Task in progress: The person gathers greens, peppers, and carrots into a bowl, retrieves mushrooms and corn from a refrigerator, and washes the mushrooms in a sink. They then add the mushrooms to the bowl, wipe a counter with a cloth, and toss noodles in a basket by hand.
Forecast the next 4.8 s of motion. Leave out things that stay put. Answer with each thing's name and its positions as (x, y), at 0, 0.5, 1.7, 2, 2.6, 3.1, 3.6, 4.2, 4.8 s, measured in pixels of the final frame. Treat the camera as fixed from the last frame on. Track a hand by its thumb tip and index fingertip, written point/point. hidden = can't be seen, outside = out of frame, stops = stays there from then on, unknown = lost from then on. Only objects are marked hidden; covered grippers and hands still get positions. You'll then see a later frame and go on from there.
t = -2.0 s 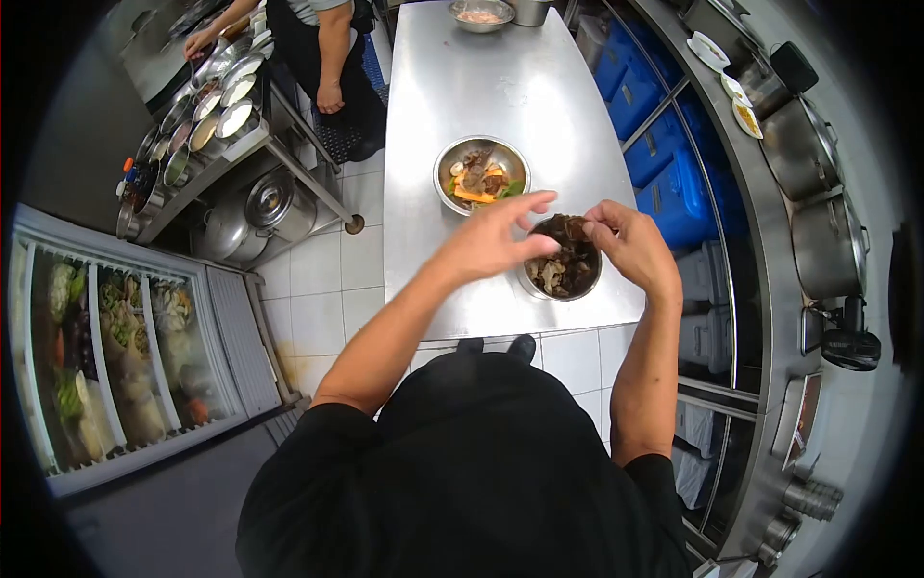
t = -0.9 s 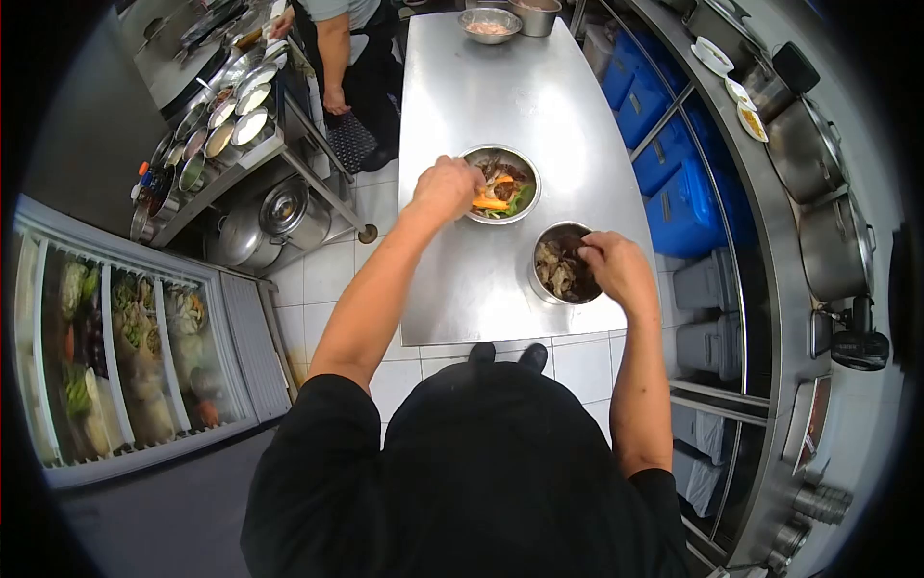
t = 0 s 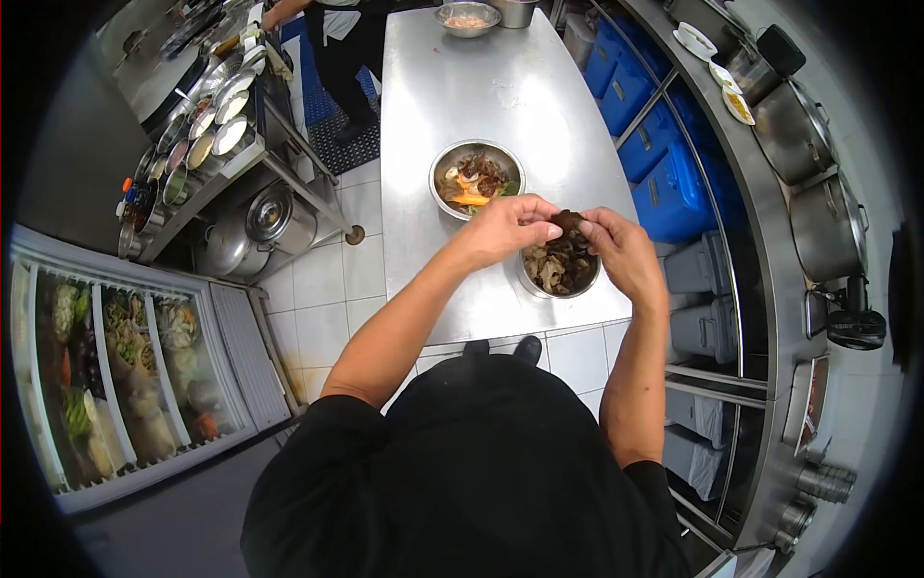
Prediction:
steel container of dark mushrooms: (560, 263) (560, 263) (569, 259) (572, 273) (584, 284) (561, 276) (357, 344) (304, 376) (293, 408)
glass refrigerator door: (127, 368) (127, 368) (127, 368) (127, 368) (127, 368) (127, 368) (127, 368) (85, 486) (79, 476)
left hand: (557, 229)/(556, 217) (552, 228)/(548, 227) (548, 267)/(569, 243) (558, 254)/(566, 247) (506, 269)/(507, 269) (306, 448)/(293, 437) (133, 484)/(120, 485) unknown
right hand: (585, 225)/(580, 221) (572, 235)/(577, 225) (571, 302)/(581, 289) (575, 310)/(586, 299) (590, 319)/(599, 307) (575, 291)/(588, 286) (399, 352)/(406, 345) (339, 385)/(337, 374) (318, 411)/(313, 399)

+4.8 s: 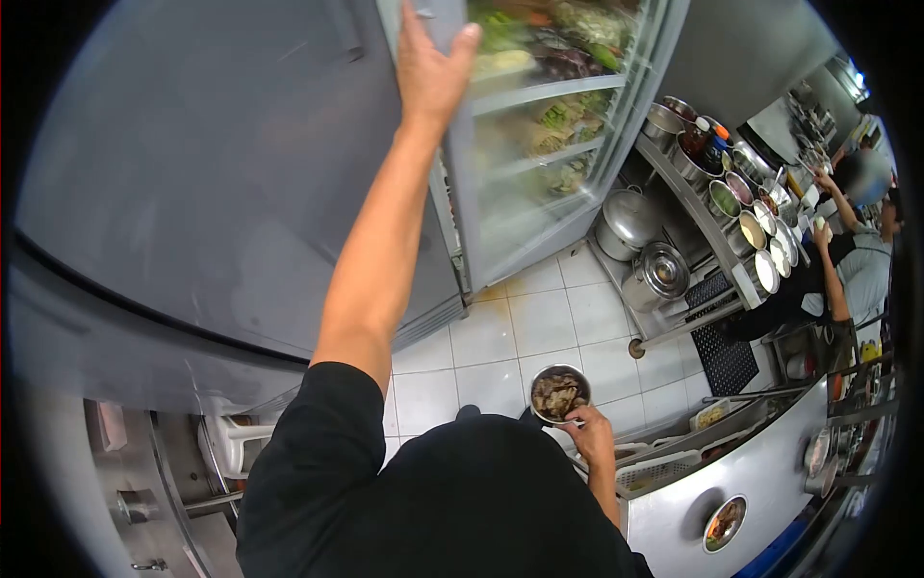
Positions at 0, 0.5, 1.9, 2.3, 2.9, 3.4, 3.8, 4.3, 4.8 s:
steel container of dark mushrooms: (559, 394) (491, 346) hidden (527, 188) (527, 188) (527, 188) (527, 188) hidden hidden
glass refrigerator door: (556, 79) (675, 117) (673, 208) (673, 208) (752, 174) (749, 192) (614, 32) (551, 76) (551, 76)
left hand: (480, 28)/(406, 1) (425, 92)/(435, 55) unknown
right hand: (560, 425)/(571, 419) (494, 375)/(507, 367) unknown

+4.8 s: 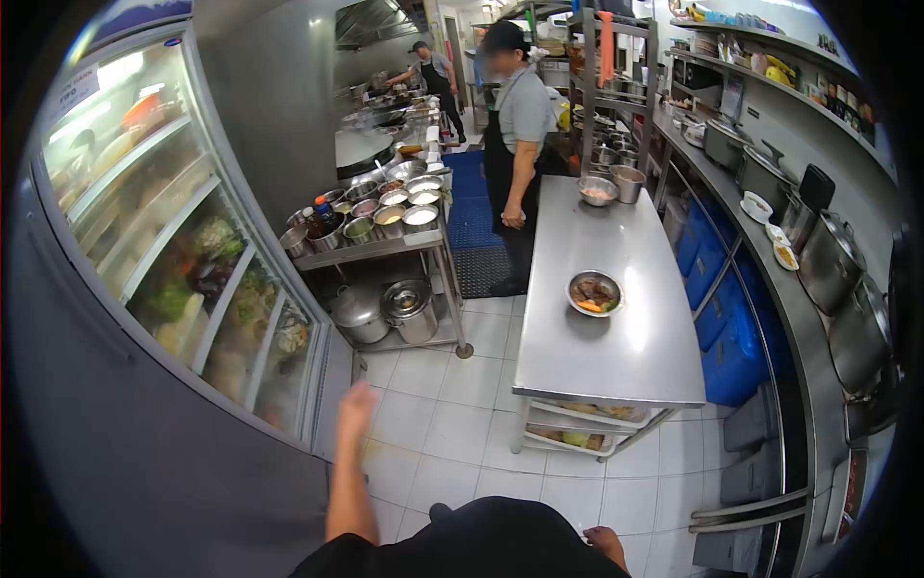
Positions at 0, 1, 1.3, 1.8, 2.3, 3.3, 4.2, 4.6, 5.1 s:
steel bowl of mixed vegetables: (593, 293) (592, 290) (595, 291) (606, 318) (608, 295) (682, 207) (688, 161) (660, 151) (607, 146)
left hand: (374, 395)/(365, 385) (591, 299)/(588, 308) (598, 299)/(595, 307) (624, 322)/(610, 322) (630, 287)/(615, 290) (686, 177)/(680, 179) (669, 141)/(666, 145) (655, 127)/(651, 131) (607, 117)/(604, 121)
right hand: (583, 532)/(585, 535) (700, 508)/(695, 513) (719, 489)/(715, 495) (746, 419)/(743, 421) (729, 340)/(724, 343) (698, 175)/(692, 173) (697, 152)/(694, 149) (666, 126)/(662, 124) (649, 130)/(648, 134)

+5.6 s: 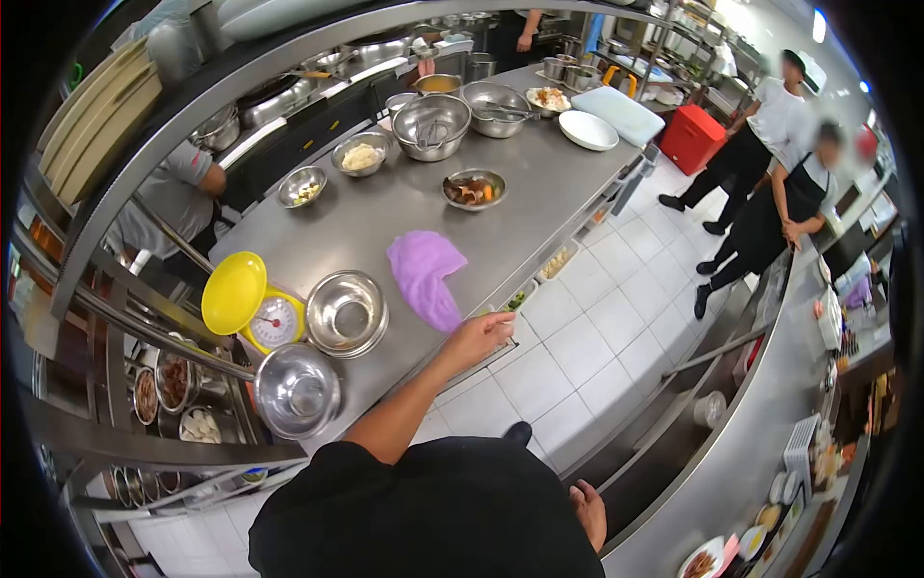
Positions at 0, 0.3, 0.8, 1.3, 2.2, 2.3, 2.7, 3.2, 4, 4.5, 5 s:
purple cloth: (426, 272) (440, 272) (434, 236) (462, 218) (495, 226) (494, 228) (489, 232) (492, 230) (489, 230) (488, 228) (446, 258)
steel bowl of rice: (549, 100) (549, 100) (549, 100) (549, 100) (547, 97) (549, 94) (595, 110) (562, 97) (535, 85) stops
white oval plate: (588, 130) (588, 130) (588, 130) (588, 130) (588, 130) (588, 130) (588, 130) (564, 117) (540, 100) stops
left hand: (508, 325)/(507, 312) (449, 254)/(429, 230) (446, 220)/(429, 203) (483, 201)/(466, 186) (520, 197)/(499, 186) (519, 197)/(498, 187) (517, 202)/(497, 191) (519, 196)/(499, 185) (523, 196)/(502, 186) (516, 203)/(496, 193) (479, 180)/(454, 177)
right hand: (574, 489)/(583, 479) (641, 416)/(646, 407) (619, 372)/(619, 369) (616, 190)/(614, 183) (559, 100)/(555, 100) (562, 98)/(558, 97) (611, 113)/(607, 113) (579, 107)/(574, 107) (639, 46)/(636, 49) outside outside

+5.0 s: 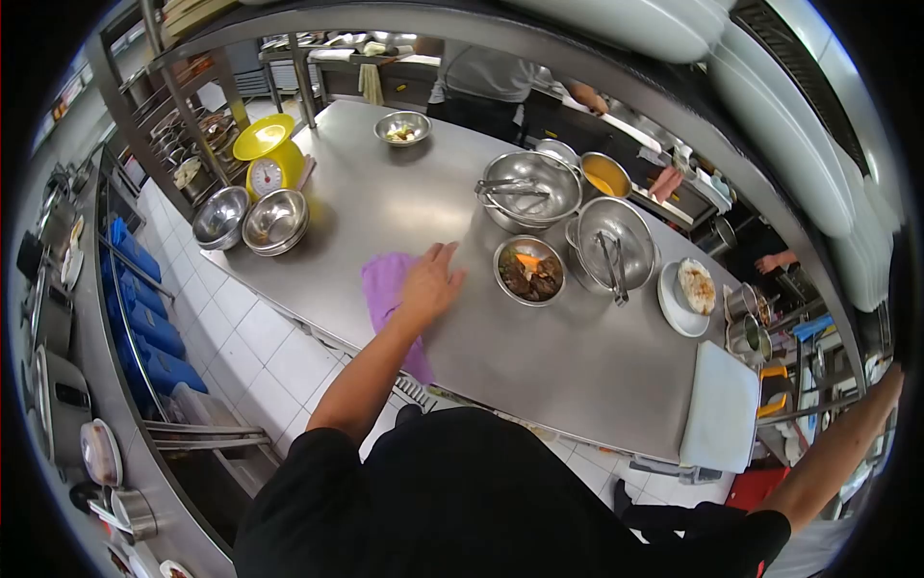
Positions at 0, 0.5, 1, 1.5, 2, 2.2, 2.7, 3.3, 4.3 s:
steel bowl of mixed vegetables: (528, 270) (513, 284) (496, 288) (427, 229) (440, 224) (424, 205) (409, 190) stops
purple cloth: (390, 296) (390, 296) (390, 296) (390, 296) (390, 296) (390, 296) (417, 289) (417, 297) (425, 305)
small white squarish dish: hidden (771, 438) (650, 324) (650, 324) (503, 262) (459, 229) (412, 211) stops
small white squarish dish: (864, 223) (864, 223) (864, 223) (864, 223) (864, 223) (864, 223) (864, 223) (863, 218) (837, 468)
left hand: (461, 271)/(450, 243) (488, 273)/(490, 260) (471, 262)/(473, 248) (407, 239)/(391, 226) (444, 250)/(446, 249) (419, 223)/(422, 228) (418, 278)/(404, 266) (420, 280)/(409, 274) (425, 285)/(415, 272)

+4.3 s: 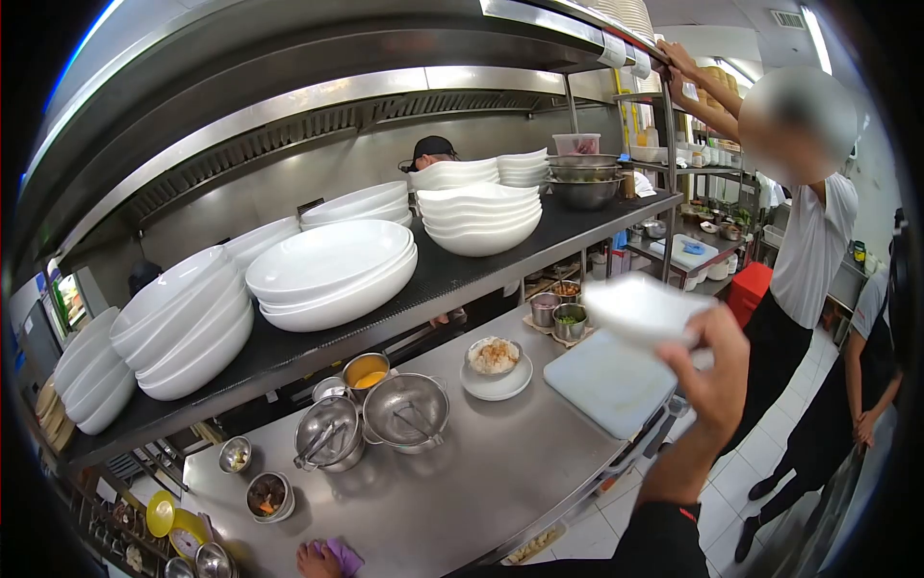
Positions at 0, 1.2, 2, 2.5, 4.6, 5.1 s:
purple cloth: (342, 556) (330, 571) outside (335, 570) stops
small white squarish dish: (647, 311) (370, 488) (351, 498) stops
left hand: (324, 545)/(315, 543) outside outside unknown
right hand: (654, 351)/(683, 332) (399, 486)/(390, 490) outside outside unknown

